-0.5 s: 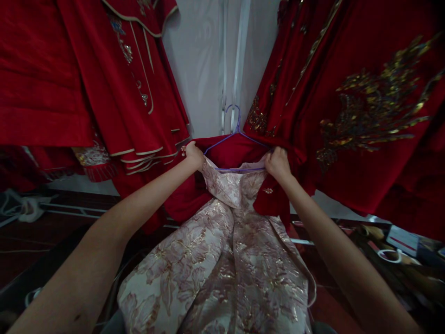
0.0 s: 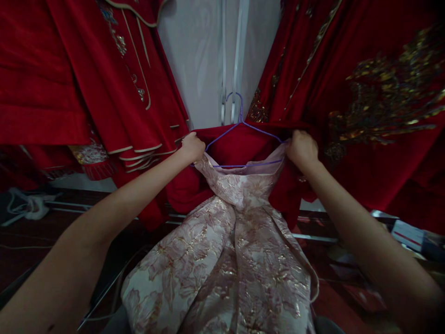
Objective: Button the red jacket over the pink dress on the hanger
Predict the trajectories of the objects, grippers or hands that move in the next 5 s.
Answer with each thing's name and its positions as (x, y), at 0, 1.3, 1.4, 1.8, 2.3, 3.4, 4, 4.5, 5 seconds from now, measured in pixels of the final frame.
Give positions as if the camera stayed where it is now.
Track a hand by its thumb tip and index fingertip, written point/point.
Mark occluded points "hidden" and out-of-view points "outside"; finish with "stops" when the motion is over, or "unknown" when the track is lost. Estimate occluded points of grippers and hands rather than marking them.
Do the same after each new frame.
red cropped jacket: (240, 148) (201, 190) stops
right hand: (290, 142)/(288, 137) (291, 150)/(287, 150) (291, 151)/(288, 150) (296, 161)/(298, 163) (269, 182)/(267, 182) (303, 169)/(300, 168) (269, 148)/(268, 147) (274, 144)/(276, 147) (275, 144)/(277, 147)

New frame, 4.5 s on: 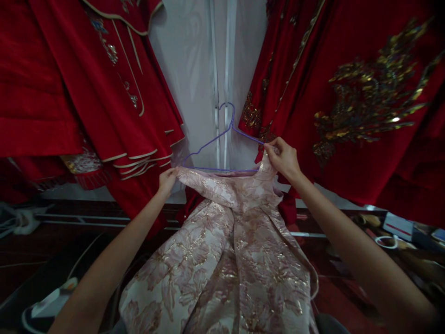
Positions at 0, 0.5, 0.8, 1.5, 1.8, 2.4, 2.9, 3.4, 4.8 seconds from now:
red cropped jacket: (196, 199) (196, 199) (196, 199) (190, 194) (191, 179) (214, 174) (224, 162) (225, 163) (231, 183)
pink floral brocade dress: (228, 255) (229, 256) (228, 255) (229, 254) (228, 255) (226, 278) stops
left hand: (179, 166)/(180, 169) (180, 162)/(181, 164) (197, 152)/(197, 154) (180, 185)/(180, 187) (193, 139)/(192, 141) (212, 148)/(212, 154) (208, 151)/(207, 153) (210, 155)/(210, 154) (226, 174)/(223, 172)

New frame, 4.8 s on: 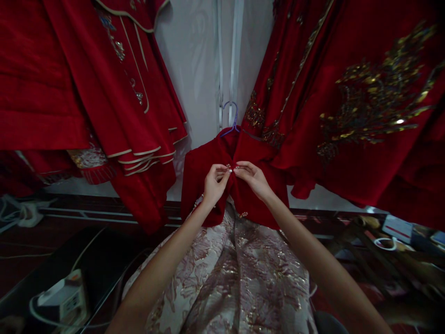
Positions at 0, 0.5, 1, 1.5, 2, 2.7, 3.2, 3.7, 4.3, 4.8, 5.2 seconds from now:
left hand: (230, 172)/(227, 170) (232, 174)/(234, 172) (233, 175)/(234, 173) (232, 175)/(238, 173) (230, 173)/(238, 175) (220, 188)/(219, 191) (211, 188)/(202, 182) (207, 186)/(204, 182) (205, 188)/(203, 185) (208, 210)/(210, 204) (215, 208)/(215, 204)
right hand: (237, 173)/(238, 165) (237, 168)/(235, 163) (236, 171)/(234, 164) (236, 175)/(243, 164) (245, 193)/(245, 189) (221, 200)/(226, 193) (219, 190)/(220, 190) (210, 182)/(211, 182) (213, 182)/(210, 182) (227, 208)/(228, 201) (229, 209)/(230, 206)

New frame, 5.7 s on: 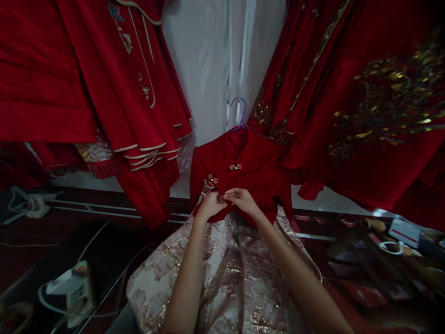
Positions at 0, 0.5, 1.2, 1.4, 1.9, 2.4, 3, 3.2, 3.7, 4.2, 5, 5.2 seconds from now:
red cropped jacket: (241, 176) (241, 176) (241, 176) (241, 176) (241, 177) (241, 179) (242, 178) (244, 178) (248, 180) stops
left hand: (226, 204)/(224, 202) (226, 204)/(224, 202) (223, 205)/(221, 202) (223, 206)/(220, 201) (228, 205)/(220, 204) (211, 183)/(214, 183) (214, 183)/(213, 183) (220, 181)/(222, 184) (243, 168)/(241, 164) (243, 168)/(243, 168) (243, 170)/(246, 169) (242, 166)/(245, 167)
right hand: (224, 196)/(225, 195) (226, 199)/(226, 197) (230, 204)/(230, 196) (237, 201)/(237, 195) (229, 204)/(228, 202) (237, 215)/(234, 211) (236, 214)/(233, 212) (239, 213)/(235, 211) (262, 215)/(255, 212) (275, 222)/(263, 218) (255, 153)/(252, 149) (253, 153)/(251, 146)

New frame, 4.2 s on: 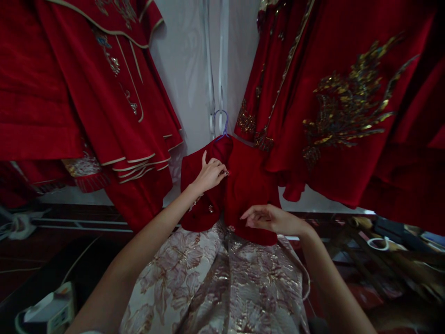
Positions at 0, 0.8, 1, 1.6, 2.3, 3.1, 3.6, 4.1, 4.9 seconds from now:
red cropped jacket: (229, 186) (229, 186) (229, 187) (226, 156) (215, 175) (188, 204) stops
pink floral brocade dress: (221, 276) (221, 276) (221, 276) (221, 276) (219, 255) (220, 261) (223, 261) (222, 261) (220, 258)
right hand: (252, 225)/(243, 221) (231, 160)/(230, 157) (230, 160)/(230, 154) (253, 156)/(258, 155) (279, 149)/(273, 155) (268, 182)/(269, 185) (272, 169)/(272, 170) unknown

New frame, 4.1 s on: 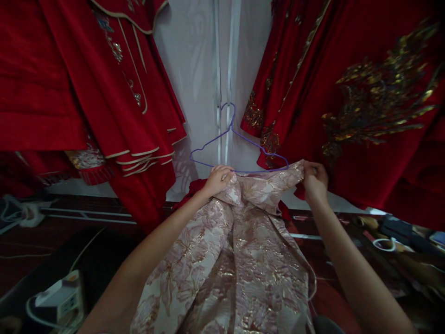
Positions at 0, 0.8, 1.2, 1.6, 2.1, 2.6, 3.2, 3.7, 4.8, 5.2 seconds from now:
red cropped jacket: (197, 187) (197, 187) (197, 187) (197, 187) (197, 187) (199, 186) (201, 184) (201, 171) (228, 157) (231, 161)
left hand: (234, 174)/(236, 174) (190, 158)/(193, 161) (183, 165)/(184, 168) (186, 156)/(190, 159) (184, 165)/(187, 166) unknown

